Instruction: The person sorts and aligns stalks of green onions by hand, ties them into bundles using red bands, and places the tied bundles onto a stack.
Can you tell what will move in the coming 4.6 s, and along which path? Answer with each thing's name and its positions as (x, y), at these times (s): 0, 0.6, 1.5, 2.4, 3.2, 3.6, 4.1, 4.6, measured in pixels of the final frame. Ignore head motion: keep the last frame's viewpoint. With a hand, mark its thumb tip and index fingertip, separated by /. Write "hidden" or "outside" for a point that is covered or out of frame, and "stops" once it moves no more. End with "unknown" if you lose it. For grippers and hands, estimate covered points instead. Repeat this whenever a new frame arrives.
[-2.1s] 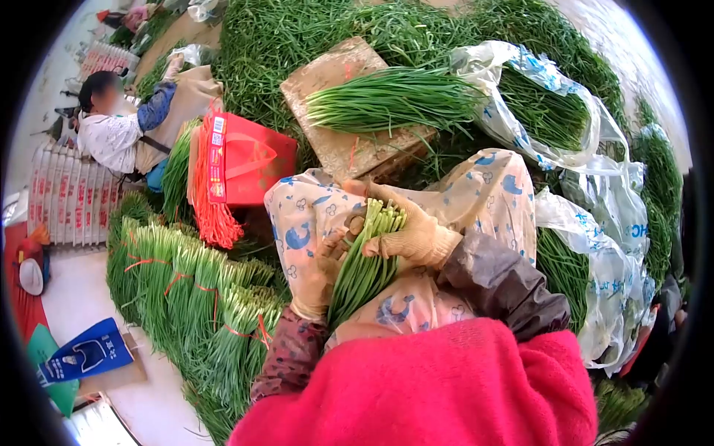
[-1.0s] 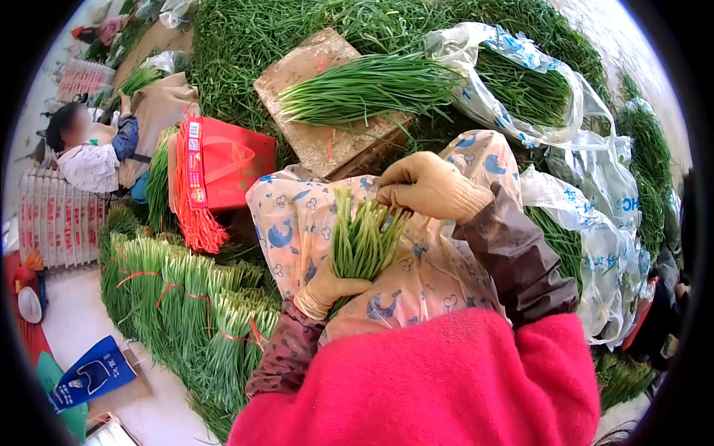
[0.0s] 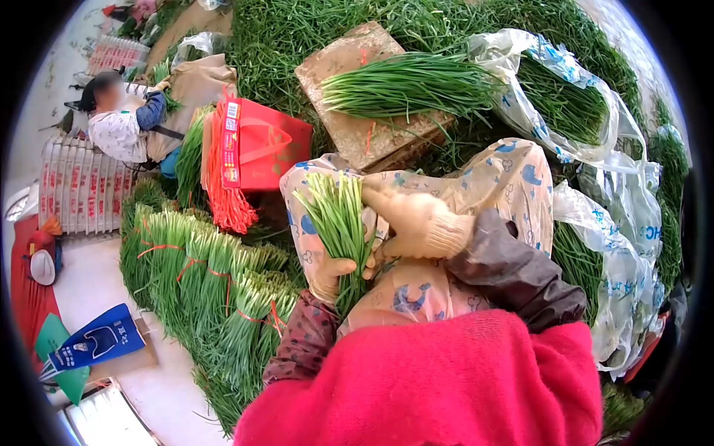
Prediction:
small bunch of trimmed green onions: (345, 236) (341, 240) (426, 160) (317, 173) (368, 66) hidden hidden hidden
thick bundle of green onions: (406, 86) (406, 86) (406, 86) (406, 86) (389, 94) (389, 94) (395, 97) (395, 88)
red tying band: (369, 134) (369, 134) (369, 134) (369, 134) (369, 134) (369, 134) (353, 63) (360, 67)
left hand: (352, 264)/(362, 229) (349, 285)/(366, 237) (385, 257)/(376, 225) (317, 162)/(301, 141) (359, 96)/(370, 65) (363, 92)/(366, 70) (375, 97)/(367, 82) (368, 98)/(361, 77)
right hand: (383, 239)/(363, 181) (496, 122)/(489, 111) (440, 79)/(441, 51) (355, 218)/(337, 133) (386, 71)/(364, 64) (395, 75)/(384, 66) (361, 62)/(365, 62) (356, 67)/(357, 61)

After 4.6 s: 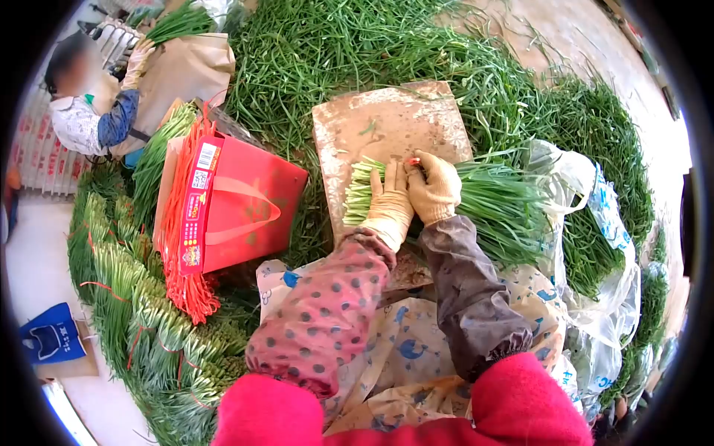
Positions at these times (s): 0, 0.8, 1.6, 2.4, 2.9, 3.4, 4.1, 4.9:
thick bundle of green onions: (441, 203) (451, 205) (451, 205) (451, 201) (451, 203) (448, 204) (469, 199) (476, 200)
red tying band: (414, 162) (417, 159) (419, 158) (415, 155) (415, 174) (417, 177) hidden hidden
left hand: (401, 198)/(403, 165) (323, 140)/(319, 143) (378, 276)/(386, 271) (433, 251)/(432, 253) (414, 188)/(421, 196) (416, 186)/(421, 196) (423, 189)/(415, 156) (421, 197)/(420, 187)
right hand: (410, 164)/(414, 152) (415, 161)/(416, 155) (416, 160)/(416, 150) (411, 161)/(414, 152) (414, 171)/(410, 160) (418, 180)/(411, 170) (426, 176)/(420, 170) (430, 240)/(424, 183)

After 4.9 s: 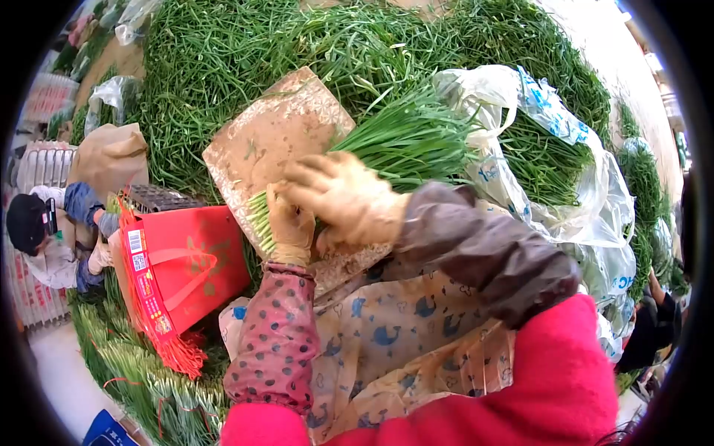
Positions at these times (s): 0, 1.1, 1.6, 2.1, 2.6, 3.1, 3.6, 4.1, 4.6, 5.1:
thick bundle of green onions: (366, 169) (357, 168) (339, 181) (307, 155) (339, 167) (345, 159) (345, 159) (363, 158) (365, 162) (369, 172)
red tying band: hidden hidden (316, 205) (279, 204) (323, 182) (312, 158) (296, 163) (322, 178) (306, 191) (335, 209)
left hand: (312, 193)/(306, 184) (308, 195)/(307, 187) (303, 196)/(304, 187) (286, 197)/(287, 185) (311, 171)/(308, 162) (308, 175)/(295, 158) (317, 185)/(294, 160) (327, 210)/(315, 175) (336, 208)/(319, 188) (326, 249)/(285, 182)
right hand: (325, 234)/(285, 186) (341, 222)/(293, 206) (400, 178)/(382, 137) (251, 174)/(241, 165) (431, 177)/(421, 147) (293, 166)/(296, 160) (279, 176)/(277, 173) (317, 112)/(304, 117) (294, 200)/(290, 196) (361, 309)/(355, 288)

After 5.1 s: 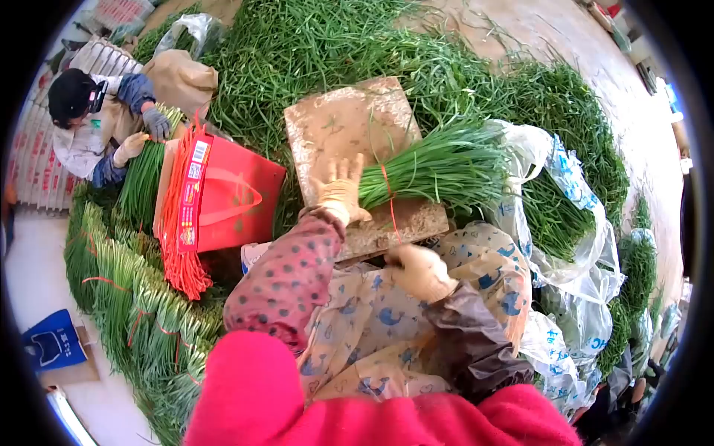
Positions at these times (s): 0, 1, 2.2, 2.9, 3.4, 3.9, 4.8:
thick bundle of green onions: (424, 171) (413, 169) (418, 172) (399, 173) (318, 243) (111, 420) (196, 443)
red tying band: (388, 190) (390, 190) (386, 193) (404, 190) (329, 215) (101, 308) outside
left hand: (369, 219)/(357, 155) (360, 216)/(346, 215) (351, 210)/(345, 167) (406, 276)/(367, 238) (409, 289)/(332, 231) (148, 403)/(120, 341) (202, 444)/(207, 438)
right hand: (389, 270)/(388, 253) (441, 172)/(436, 139) (407, 248)/(395, 245) (449, 186)/(429, 139) (406, 238)/(414, 179) (236, 351)/(171, 347) (376, 300)/(371, 276)

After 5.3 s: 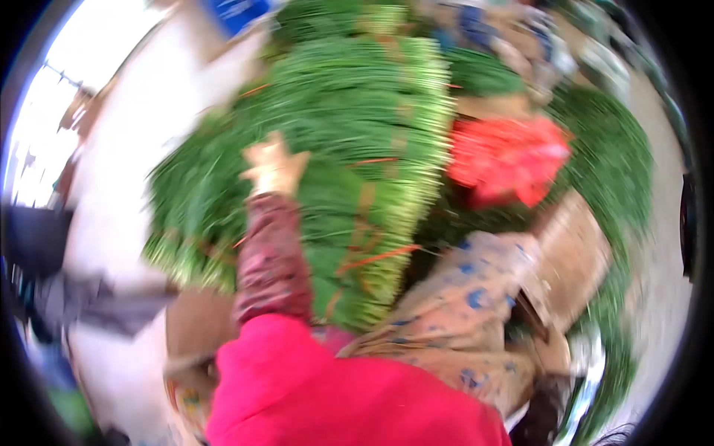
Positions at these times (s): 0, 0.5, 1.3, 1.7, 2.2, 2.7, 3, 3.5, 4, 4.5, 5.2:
loose bunch of untrimmed green onions: hidden hidden hidden hidden (482, 442) (480, 443) outside outside outside outside outside
left hand: (302, 158)/(268, 136) (486, 136)/(500, 107) (543, 423)/(554, 427) (487, 426)/(502, 426) (505, 424)/(514, 418) (510, 421)/(514, 417) (514, 427)/(526, 427) (505, 437)/(514, 444) outside outside outside/(456, 444)
right hand: (538, 337)/(544, 330) (493, 417)/(503, 408) outside outside (481, 440)/(485, 444) (478, 442)/(491, 432) (485, 430)/(495, 426) outside outside outside unknown

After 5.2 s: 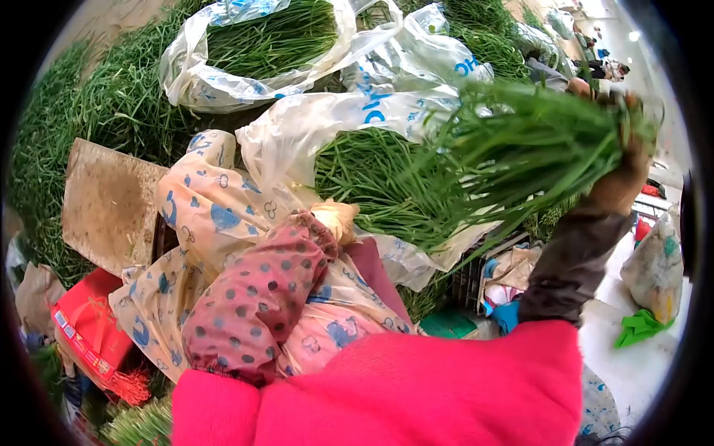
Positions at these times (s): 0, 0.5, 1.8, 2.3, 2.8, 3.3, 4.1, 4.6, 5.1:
loose bunch of untrimmed green onions: (535, 143) hidden (49, 222) (36, 230) (26, 222) (31, 266) (93, 311) (143, 320) (170, 356)
left hand: (354, 242)/(351, 213) (156, 340)/(307, 162) (78, 244)/(65, 226) (47, 237)/(39, 220) (55, 259)/(31, 255) (66, 329)/(85, 267) (102, 319)/(108, 291) (187, 362)/(186, 346) (206, 406)/(219, 392)

